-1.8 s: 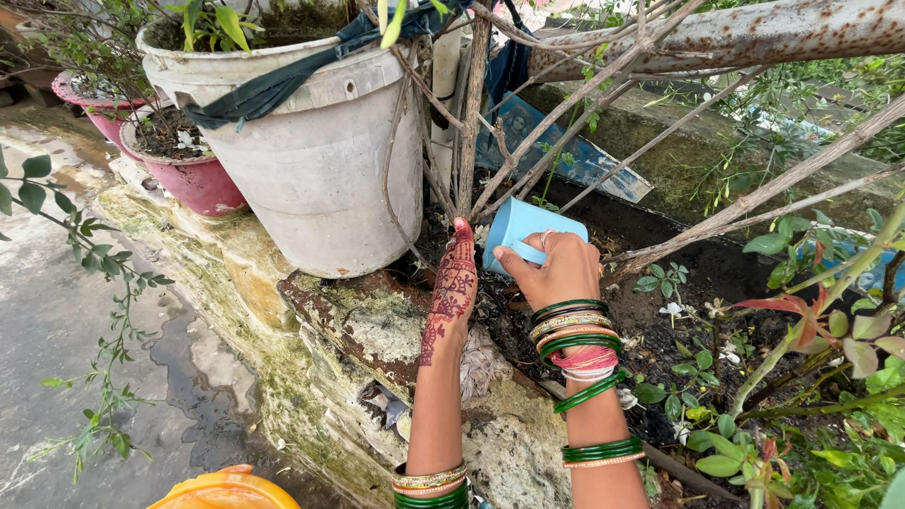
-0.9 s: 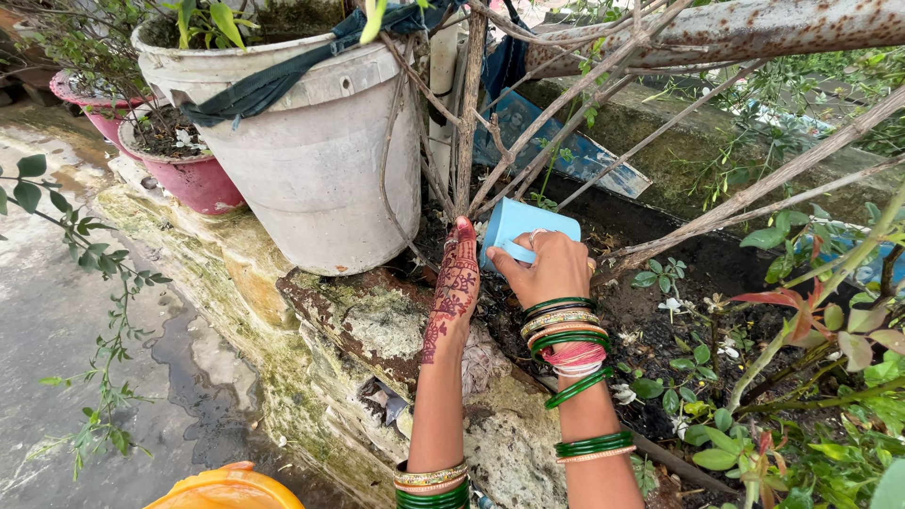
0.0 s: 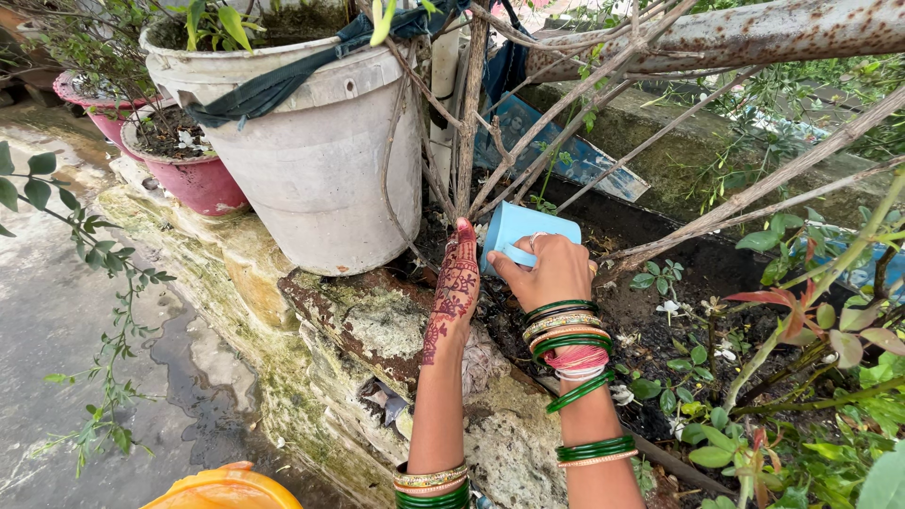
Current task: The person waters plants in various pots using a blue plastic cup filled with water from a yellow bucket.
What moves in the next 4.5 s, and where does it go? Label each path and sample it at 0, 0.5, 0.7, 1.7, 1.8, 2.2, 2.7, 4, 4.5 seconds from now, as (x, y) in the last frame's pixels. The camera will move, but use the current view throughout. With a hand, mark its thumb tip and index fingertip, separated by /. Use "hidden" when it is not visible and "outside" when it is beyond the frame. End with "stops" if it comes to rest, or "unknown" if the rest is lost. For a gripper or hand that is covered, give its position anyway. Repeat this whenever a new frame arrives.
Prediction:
blue plastic cup: (529, 238) (529, 237) (527, 237) (525, 240) (526, 239) (527, 240) (523, 243) (520, 256) (530, 264)
left hand: (460, 221)/(460, 226) (461, 220)/(460, 225) (460, 221)/(459, 226) (460, 224)/(460, 228) (461, 224)/(460, 226) (459, 224)/(460, 228) (452, 229)/(449, 235) (453, 253)/(445, 248) (457, 261)/(449, 259)
right hand: (491, 258)/(517, 253) (490, 259)/(517, 254) (489, 259)/(519, 253) (487, 262)/(518, 253) (488, 262)/(516, 257) (490, 261)/(519, 254) (486, 266)/(513, 258) (478, 283)/(509, 270) (488, 291)/(526, 281)

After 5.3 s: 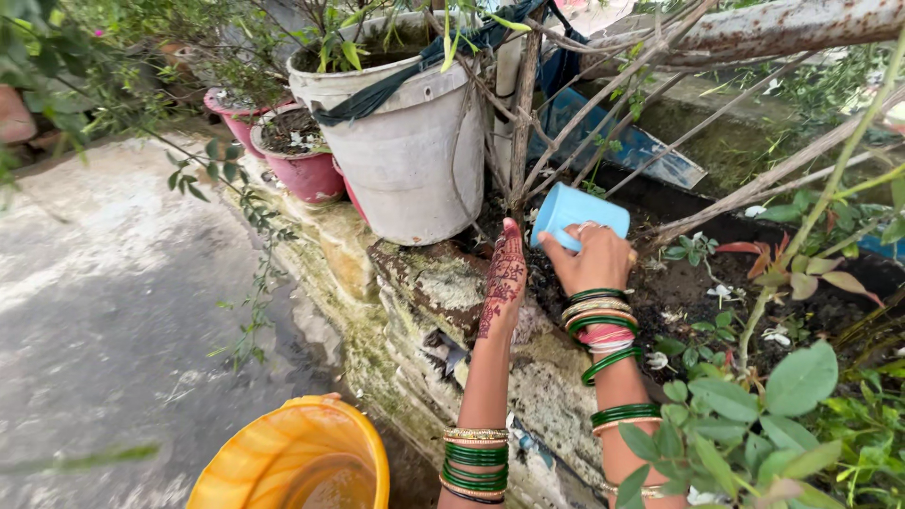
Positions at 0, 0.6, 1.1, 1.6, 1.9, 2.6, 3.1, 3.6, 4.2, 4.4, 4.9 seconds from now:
blue plastic cup: (578, 219) (572, 213) (572, 212) (564, 221) (563, 220) (579, 214) (487, 272) (302, 458) (358, 497) (359, 494) (363, 505)
left hand: (508, 221)/(511, 229) (507, 206)/(514, 222) (510, 205)/(517, 214) (512, 200)/(527, 212) (511, 201)/(523, 215) (504, 204)/(519, 216) (361, 284)/(385, 265) outside outside stops
right hand: (541, 236)/(572, 234) (534, 234)/(557, 231) (534, 234)/(558, 228) (531, 244)/(545, 238) (530, 244)/(545, 240) (547, 228)/(579, 235) (530, 259)/(537, 273) (318, 447)/(323, 456) outside/(365, 506) outside/(371, 504) outside

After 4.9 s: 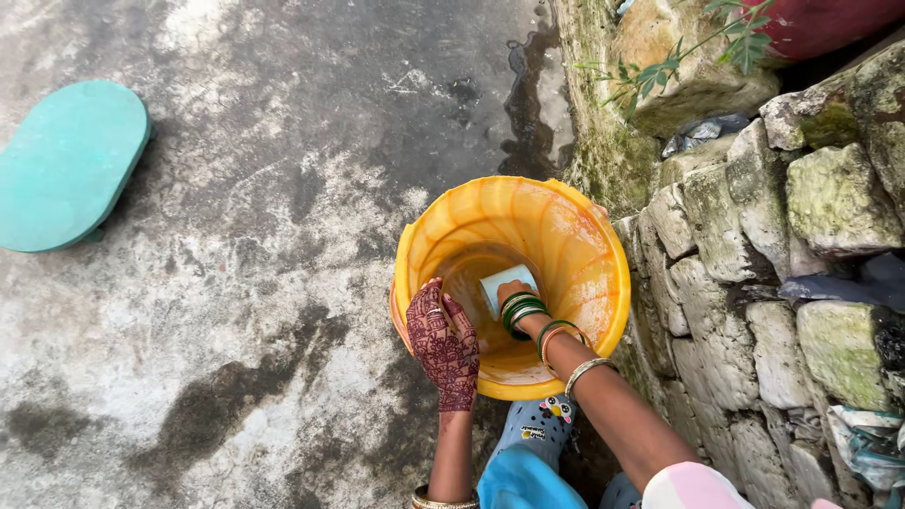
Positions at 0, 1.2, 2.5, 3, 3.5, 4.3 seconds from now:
blue plastic cup: (508, 290) (780, 111) outside outside outside outside
left hand: (446, 296)/(437, 280) (528, 176)/(526, 188) outside outside outside outside
right hand: (501, 310)/(508, 306) (809, 159)/(788, 175) outside outside outside outside

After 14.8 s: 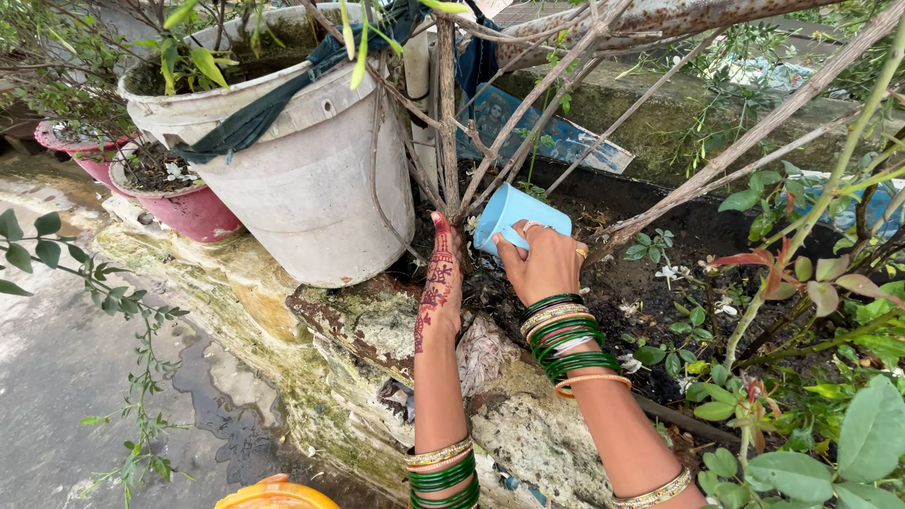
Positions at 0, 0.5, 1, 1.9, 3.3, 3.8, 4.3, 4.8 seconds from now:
right hand: (496, 239)/(517, 238) (495, 241)/(523, 258) (494, 243)/(511, 246) (495, 238)/(514, 234) (489, 242)/(507, 238) (489, 240)/(509, 240) (492, 241)/(514, 249) (492, 241)/(522, 260)

